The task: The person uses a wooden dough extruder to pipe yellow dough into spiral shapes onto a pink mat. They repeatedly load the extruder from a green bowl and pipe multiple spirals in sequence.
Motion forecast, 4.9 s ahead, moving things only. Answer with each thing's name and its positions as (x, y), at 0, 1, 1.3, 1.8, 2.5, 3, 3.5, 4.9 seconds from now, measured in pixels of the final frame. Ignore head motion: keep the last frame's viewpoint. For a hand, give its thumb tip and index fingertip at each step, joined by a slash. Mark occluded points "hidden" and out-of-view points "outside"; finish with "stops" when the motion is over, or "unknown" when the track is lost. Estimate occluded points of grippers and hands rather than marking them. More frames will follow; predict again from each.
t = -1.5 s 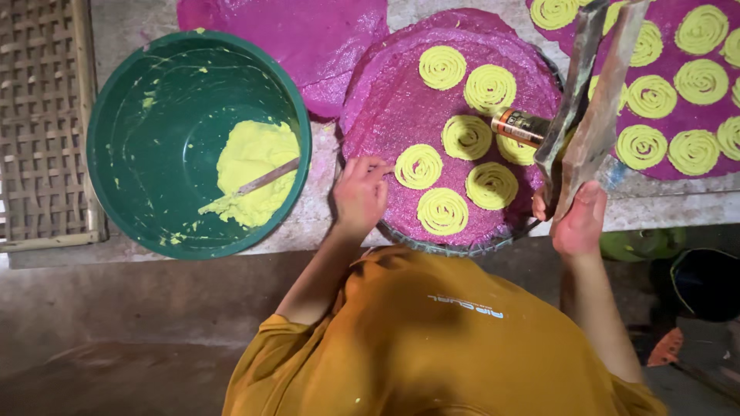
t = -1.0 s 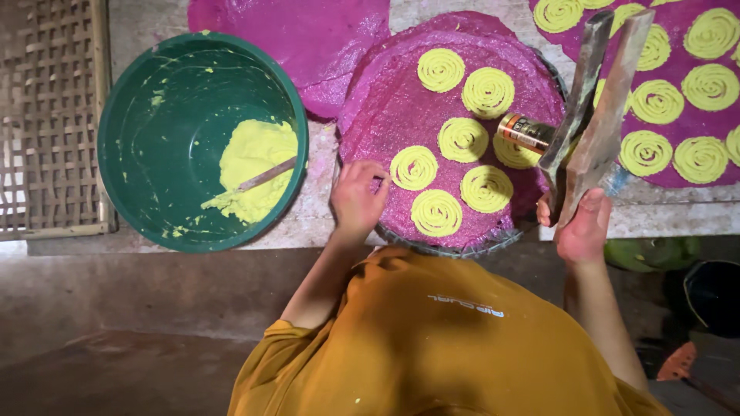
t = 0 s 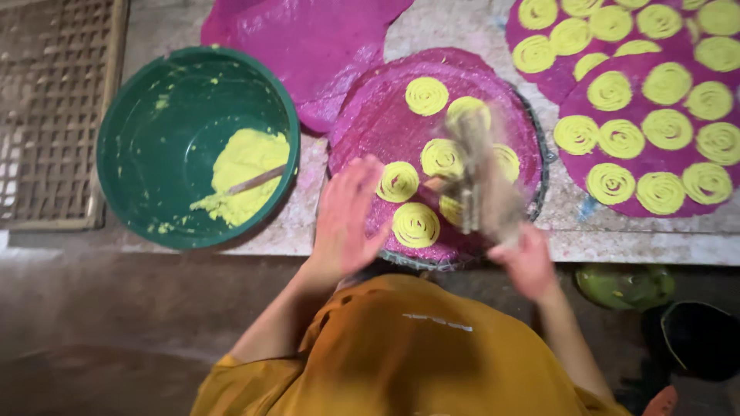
wooden extruder plunger with white piston: (499, 191) (109, 246) outside (110, 132) (94, 129) (134, 115) (146, 109) (25, 74)
dark wooden extruder handle with metal barrel: (465, 179) (109, 214) (159, 218) (130, 204) (117, 194) (120, 190) (133, 183) (82, 152)
flat wooden spatula stick: (245, 185) (245, 185) (245, 185) (227, 165) (242, 200) (162, 168) (123, 168) (176, 140)
left hand: (384, 221)/(373, 171) (173, 254)/(186, 237) (162, 220)/(169, 204) (158, 187)/(123, 170) (103, 174)/(109, 153) (154, 184)/(118, 140) (158, 187)/(135, 145) (106, 144)/(74, 122)
right hand: (491, 250)/(491, 229) (179, 223)/(165, 202) (50, 97)/outside (241, 173)/(235, 167) (253, 201)/(234, 198) (165, 166)/(161, 160) (117, 171)/(114, 165) (165, 160)/(154, 138)

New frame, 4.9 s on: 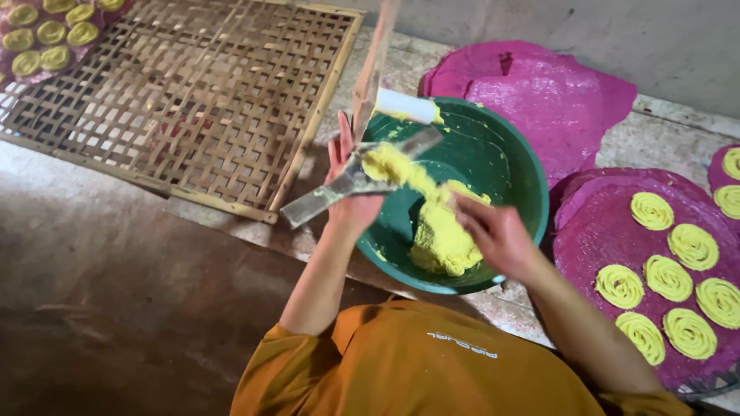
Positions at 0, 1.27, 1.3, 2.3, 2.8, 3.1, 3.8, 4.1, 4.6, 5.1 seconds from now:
wooden extruder plunger with white piston: (370, 87) (734, 408) (737, 412) outside (721, 295) (725, 272) (676, 236) (680, 246) (673, 235) (679, 217)
dark wooden extruder handle with metal barrel: (364, 171) (568, 315) (574, 320) outside (648, 288) (667, 280) (637, 245) (639, 253) (629, 242) (641, 228)
flat wooden spatula stick: (430, 188) (405, 232) stops
pink mesh mat with dough spirals: (659, 277) (659, 277) (659, 277) (605, 273) (594, 277) stops
round tray lined with pink mesh: (659, 281) (659, 281) (659, 281) (598, 274) stops
left hand: (392, 174)/(379, 144) (591, 351)/(592, 334) (594, 358)/(596, 339) (519, 243)/(516, 228) (620, 194)/(646, 193) (648, 194)/(685, 182) (601, 156)/(624, 157) (600, 156)/(627, 161) (591, 139)/(621, 145) (608, 127)/(636, 134)
right hand: (456, 218)/(451, 192) (729, 414)/outside outside outside outside/(668, 333) outside/(672, 324) (709, 273)/(668, 305) (719, 286)/(672, 320) (707, 276)/(659, 305) (707, 260)/(670, 293)

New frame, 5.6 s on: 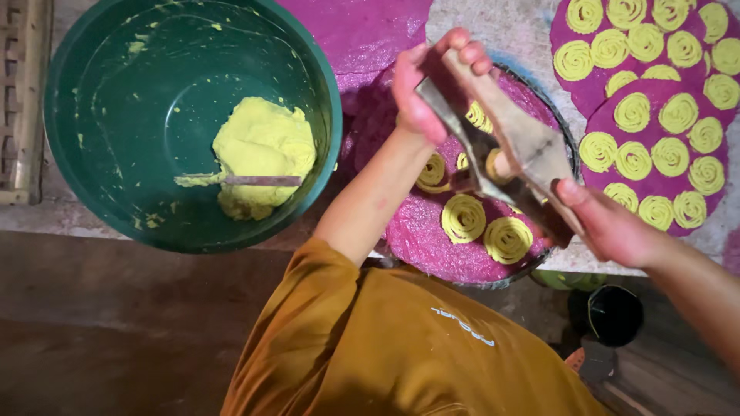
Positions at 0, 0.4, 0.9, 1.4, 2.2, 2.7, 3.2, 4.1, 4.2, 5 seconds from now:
wooden extruder plunger with white piston: (528, 148) (491, 114) (499, 168) (548, 196) (607, 185) (643, 202) (660, 233) (656, 218) (649, 215) (500, 225)
dark wooden extruder handle with metal barrel: (482, 168) (456, 137) (459, 189) (501, 209) (557, 189) (590, 192) (610, 214) (600, 208) (593, 202) (469, 247)
left hand: (420, 44)/(456, 47) outside/(420, 13) (390, 58)/(426, 68) (472, 81)/(503, 99) (497, 188)/(504, 169) (473, 154)/(473, 139) (465, 159)/(469, 144) (347, 147)/(350, 113) (421, 172)/(431, 144) (386, 146)/(432, 155)
right hand: (568, 182)/(535, 216) (523, 155)/(506, 191) (541, 201)/(507, 227) (578, 232)/(532, 244) (626, 236)/(567, 234) (638, 255)/(575, 229) (642, 285)/(573, 246) (644, 276)/(575, 237) (642, 273)/(570, 236) (530, 238)/(508, 263)

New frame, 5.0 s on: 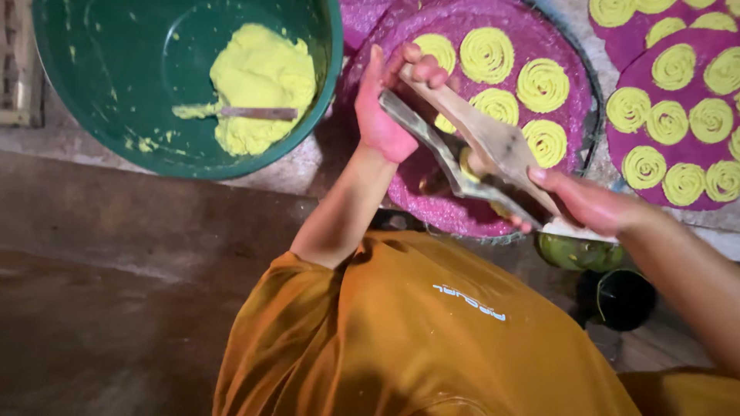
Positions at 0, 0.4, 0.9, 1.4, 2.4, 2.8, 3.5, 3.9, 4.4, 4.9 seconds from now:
wooden extruder plunger with white piston: (495, 148) (467, 135) (476, 130) (467, 138) (496, 105) (450, 132) (558, 173) (573, 226) (545, 166) (579, 130)
dark wooden extruder handle with metal barrel: (460, 173) (442, 159) (450, 158) (437, 163) (464, 128) (421, 158) (516, 190) (525, 239) (505, 184) (539, 138)
left hand: (367, 47)/(416, 56) (338, 54)/(366, 74) (330, 51)/(363, 68) (325, 55)/(359, 71) (358, 20)/(394, 36) (309, 46)/(345, 64) (432, 78)/(476, 76) (402, 155)/(421, 138) (451, 184)/(471, 163) (455, 135)/(457, 113)
right hand: (531, 169)/(509, 203) (500, 158)/(503, 169) (510, 154)/(510, 172) (504, 162)/(495, 190) (530, 137)/(535, 166) (490, 164)/(490, 200) (618, 213)/(580, 243) (642, 274)/(577, 278) (610, 231)/(553, 238) (616, 191)/(562, 198)

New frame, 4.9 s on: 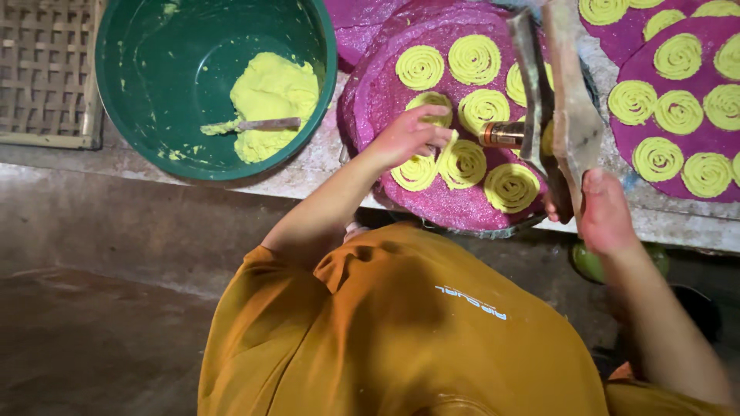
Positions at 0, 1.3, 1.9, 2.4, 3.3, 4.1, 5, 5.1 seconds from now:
wooden extruder plunger with white piston: (575, 121) (612, 130) outside outside stops
dark wooden extruder handle with metal barrel: (535, 133) (567, 139) outside outside stops
pink mesh mat with dough spirals: (465, 118) (465, 118) (465, 118) (459, 103) (462, 107) (700, 126) (687, 143) (687, 143)
round tray lined with pink mesh: (467, 120) (467, 120) (467, 120) (467, 120) (467, 120) (467, 120) (451, 122) (451, 123)
left hand: (441, 133)/(446, 113) (387, 159)/(399, 142) (322, 175)/(340, 160) (336, 138)/(351, 124) (405, 87)/(385, 75) (670, 47)/(680, 32) (376, 145)/(327, 133) (384, 153)/(342, 139)
right hand: (597, 170)/(551, 185) (604, 179)/(541, 175) outside (545, 113)/(560, 107) (587, 136)/(592, 128) outside (502, 156)/(504, 124) (468, 151)/(471, 118)

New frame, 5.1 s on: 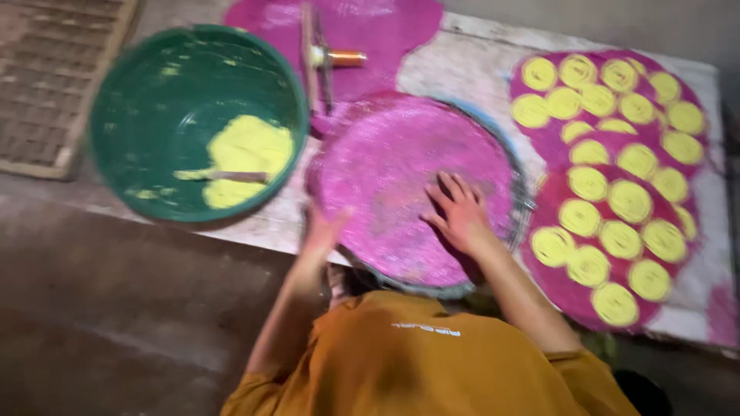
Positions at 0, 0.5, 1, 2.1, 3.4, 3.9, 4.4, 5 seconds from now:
wooden extruder plunger with white piston: (310, 58) (328, 51) (385, 13) (382, 184) (382, 161) (417, 181) (372, 149) (390, 190)
dark wooden extruder handle with metal barrel: (328, 59) (346, 56) hidden (372, 207) (368, 183) (402, 205) (358, 172) (375, 213)
left hand: (351, 210)/(311, 192) (343, 210)/(317, 186) (345, 182)/(327, 166) (286, 119)/(297, 134) (277, 87)/(288, 106) (318, 110)/(324, 128) (276, 75)/(283, 94) (288, 111)/(293, 132)
right hand: (428, 217)/(433, 189) (319, 81)/(347, 51) (381, 67)/(393, 57) (378, 179)/(392, 199) (382, 161)/(395, 184) (418, 181)/(436, 215) (371, 148)/(383, 170) (395, 195)/(413, 233)

